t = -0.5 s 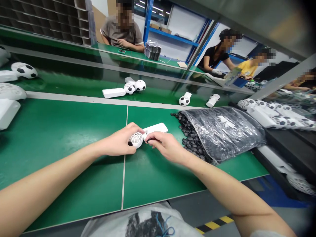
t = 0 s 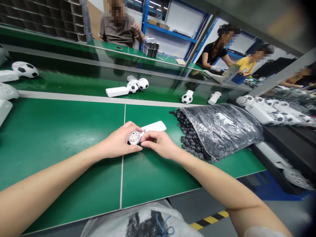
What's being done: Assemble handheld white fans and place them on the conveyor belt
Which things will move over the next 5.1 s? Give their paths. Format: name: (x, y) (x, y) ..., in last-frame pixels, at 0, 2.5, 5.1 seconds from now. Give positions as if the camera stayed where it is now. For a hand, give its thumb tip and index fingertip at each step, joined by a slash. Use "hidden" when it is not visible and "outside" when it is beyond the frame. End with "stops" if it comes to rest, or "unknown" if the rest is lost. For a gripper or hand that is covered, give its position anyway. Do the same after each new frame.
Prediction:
white handheld fan with soccer-ball head: (146, 132) (127, 134) (135, 139)
left hand: (142, 148)/(142, 135) (155, 142)/(147, 129) (156, 157)/(152, 131)
right hand: (142, 143)/(142, 144) (179, 132)/(176, 132) unknown

